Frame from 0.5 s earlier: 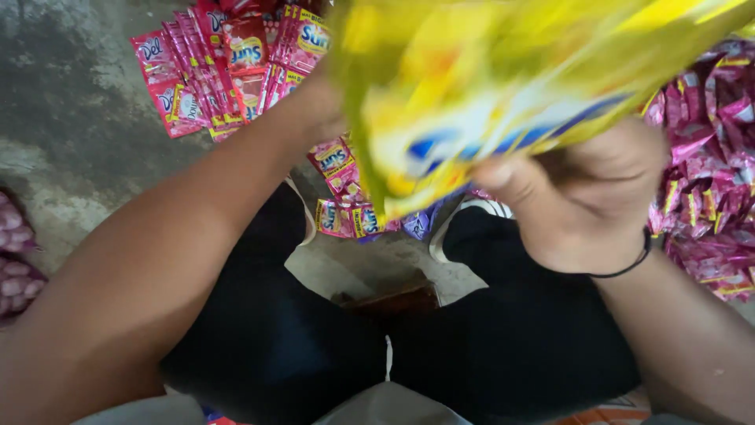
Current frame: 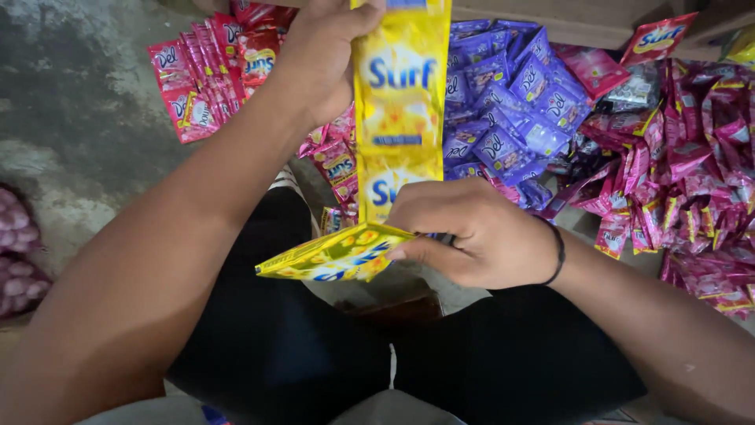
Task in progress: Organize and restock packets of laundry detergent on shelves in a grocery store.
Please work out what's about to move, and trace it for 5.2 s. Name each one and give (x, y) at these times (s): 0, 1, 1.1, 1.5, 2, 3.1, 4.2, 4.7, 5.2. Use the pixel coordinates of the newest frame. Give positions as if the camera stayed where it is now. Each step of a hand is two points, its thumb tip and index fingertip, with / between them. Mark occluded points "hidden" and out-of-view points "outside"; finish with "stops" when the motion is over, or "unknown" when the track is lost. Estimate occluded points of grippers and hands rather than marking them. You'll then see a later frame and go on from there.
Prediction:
yellow Surf sachet strip: (383, 177) (476, 74) (476, 70) (470, 69) (438, 59) (446, 75) outside outside hidden
left hand: outside (424, 18)/outside (423, 8)/outside (457, 17)/(477, 10) outside (454, 128)/(451, 109) outside outside outside/(180, 1)
right hand: (399, 258)/(394, 241) (479, 91)/(478, 75) (486, 78)/(485, 61) (485, 73)/(494, 63) (447, 97)/(449, 53) (469, 75)/(461, 60) unknown

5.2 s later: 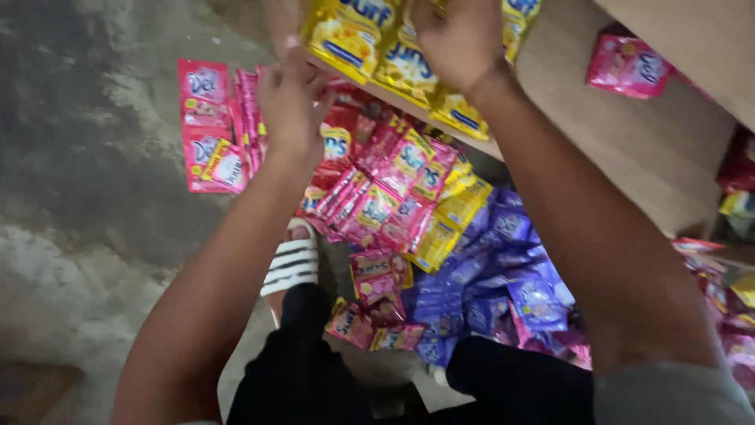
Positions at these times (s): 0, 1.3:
left hand: (296, 48)/(306, 68) (435, 232)/(428, 225)

